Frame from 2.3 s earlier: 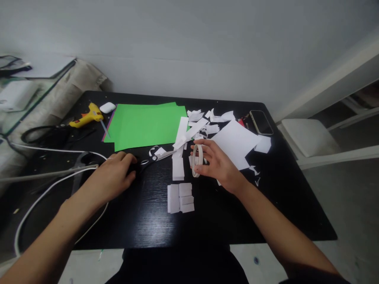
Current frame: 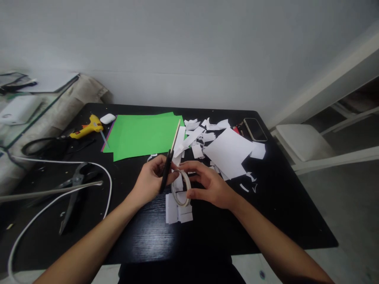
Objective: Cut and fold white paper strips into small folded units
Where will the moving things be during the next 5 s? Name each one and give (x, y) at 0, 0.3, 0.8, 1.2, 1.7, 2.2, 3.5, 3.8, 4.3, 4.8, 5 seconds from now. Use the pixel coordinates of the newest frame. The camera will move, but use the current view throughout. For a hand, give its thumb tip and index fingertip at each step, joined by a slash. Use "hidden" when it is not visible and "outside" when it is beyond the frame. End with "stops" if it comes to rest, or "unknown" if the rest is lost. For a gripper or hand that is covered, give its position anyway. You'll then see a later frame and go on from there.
white tape roll: (181, 188) (178, 184) (184, 180) (186, 181) (188, 180) (189, 180) (189, 194) (198, 182) (195, 184) (195, 186) (196, 187)
black-handled scissors: (170, 156) (166, 154) (170, 156) (148, 175) (152, 181) (152, 183) (133, 178) stops
short white tape strip: hidden hidden hidden hidden hidden hidden (185, 165) (186, 168) (156, 151) (160, 153) (161, 154)
left hand: (180, 173)/(175, 169) (180, 174)/(173, 168) (176, 174)/(169, 173) (141, 187)/(132, 186) (131, 187)/(136, 184) (131, 187)/(137, 186) (184, 172)/(181, 171) (182, 177)/(178, 183) (158, 161)/(158, 165) (167, 170)/(162, 164) (170, 174)/(163, 163)
right hand: (185, 197)/(180, 169) (184, 212)/(184, 163) (179, 205)/(190, 153) (181, 205)/(185, 154) (184, 204)/(182, 157) (186, 205)/(184, 159) (190, 222)/(188, 154) (191, 201)/(193, 152) (185, 177)/(182, 171) (175, 184)/(171, 171) (179, 176)/(176, 174)

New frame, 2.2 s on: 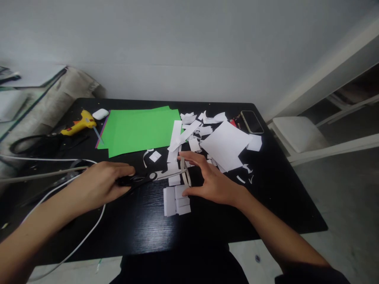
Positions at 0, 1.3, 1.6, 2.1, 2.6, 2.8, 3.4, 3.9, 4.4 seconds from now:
white tape roll: (185, 174) (185, 187) (194, 174) (191, 177) (191, 179) stops
black-handled scissors: (149, 177) (129, 172) stops
folded white paper rectangle: (174, 175) (174, 175) (174, 175) (174, 175) (173, 176) (174, 175) (171, 166) (173, 170) (174, 175)
short white tape strip: hidden (182, 159) (182, 162) (152, 145) (156, 148) (157, 148) (159, 149) (160, 157) (164, 163)
left hand: (128, 183)/(133, 181) (180, 165)/(178, 165) (178, 171)/(175, 177) (154, 156)/(154, 160) (164, 164)/(158, 159) (167, 168)/(159, 158) (171, 172)/(161, 159) (170, 175)/(160, 166) (171, 180)/(164, 171)
right hand: (184, 198)/(179, 152) (187, 214)/(184, 148) (188, 194)/(189, 145) (182, 171)/(179, 165) (173, 179)/(168, 166) (176, 171)/(173, 168) (177, 172)/(180, 166) (178, 175)/(180, 173) (176, 179)/(177, 178)

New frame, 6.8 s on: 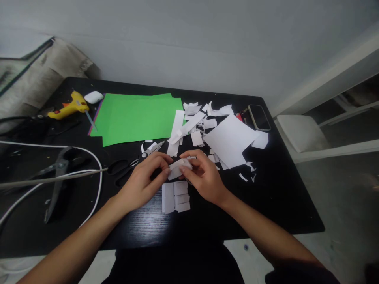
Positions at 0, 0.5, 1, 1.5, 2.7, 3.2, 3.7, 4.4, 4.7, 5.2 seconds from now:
white tape roll: (194, 177) (194, 177) (194, 177) (194, 177) (194, 177) (194, 177) (194, 174) (193, 169) (184, 169) (183, 173)
folded white paper rectangle: (179, 169) (178, 169) (177, 170) (176, 171) (177, 171) (173, 170) (174, 175) stops
left hand: (168, 169)/(167, 175) (168, 169)/(166, 175) (168, 170)/(167, 174) (168, 168)/(164, 172) (172, 167)/(175, 164) (166, 165)/(169, 164) (164, 173)/(175, 168) (170, 170)/(180, 163) (186, 174)/(185, 181) (186, 172)/(184, 179)
right hand: (179, 169)/(181, 159) (178, 167)/(181, 159) (179, 166)/(183, 163) (181, 167)/(184, 165) (178, 166)/(184, 159) (186, 158)/(185, 155) (193, 186)/(184, 163) (191, 180)/(186, 151) (184, 182)/(177, 156) (185, 189)/(181, 159)

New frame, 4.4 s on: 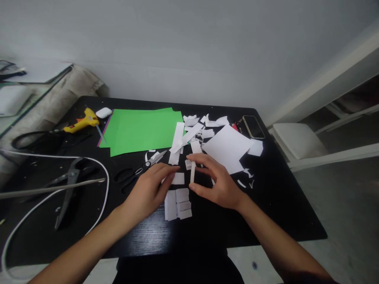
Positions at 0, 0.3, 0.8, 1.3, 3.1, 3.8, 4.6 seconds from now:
white tape roll: (192, 174) (185, 175) (185, 178) (184, 177) (191, 171) (184, 175) (183, 176)
black-handled scissors: (137, 172) (137, 172) (137, 172) (137, 172) (144, 155) (172, 121) (179, 120)
left hand: (172, 177)/(181, 170) (187, 180)/(186, 186) (187, 179)/(185, 185) (186, 176)/(184, 186) (150, 181)/(138, 174) (181, 156)/(171, 151) (184, 156)/(177, 152)
right hand: (191, 185)/(187, 158) (185, 187)/(179, 164) (186, 193)/(182, 165) (183, 202)/(182, 164) (188, 178)/(187, 158) (182, 183)/(179, 162) (175, 191)/(174, 165)

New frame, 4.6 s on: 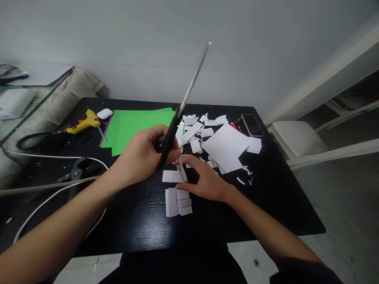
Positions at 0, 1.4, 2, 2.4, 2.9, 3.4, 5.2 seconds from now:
white tape roll: (182, 173) (183, 180) (184, 179) (185, 180) (191, 181) (181, 177) (186, 173)
black-handled scissors: (177, 118) (165, 112) (164, 114) (166, 115) (161, 113) (161, 112) (143, 168)
left hand: (183, 154)/(176, 150) (174, 148)/(166, 144) (173, 150)/(167, 145) (175, 151)/(169, 147) (174, 151)/(167, 147) (173, 151)/(167, 147) (131, 182)/(123, 182)
right hand: (176, 188)/(174, 163) (178, 186)/(183, 169) (180, 187)/(178, 164) (179, 188)/(179, 164) (183, 183)/(183, 165) (179, 192)/(180, 163) (183, 180)/(182, 163)

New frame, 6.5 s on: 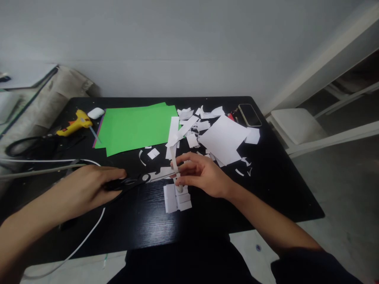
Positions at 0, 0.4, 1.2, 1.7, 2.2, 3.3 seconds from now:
white tape roll: (178, 177) (188, 168) (184, 183) (200, 162) (194, 169) (197, 172)
black-handled scissors: (142, 179) (136, 162) (129, 161) stops
folded white paper rectangle: (169, 172) (169, 172) (169, 172) (169, 172) (169, 172) (175, 159)
short white tape strip: hidden hidden hidden (182, 156) (150, 136) (174, 157)
left hand: (122, 187)/(127, 183) (127, 176)/(120, 176) (179, 162)/(180, 156) (175, 159)/(172, 166) (159, 156)/(150, 148) (167, 165)/(167, 169)
right hand: (176, 186)/(172, 167) (190, 175)/(187, 158) (189, 185)/(184, 154) (195, 174)/(189, 151) (182, 171)/(179, 163) (175, 158)/(177, 156)

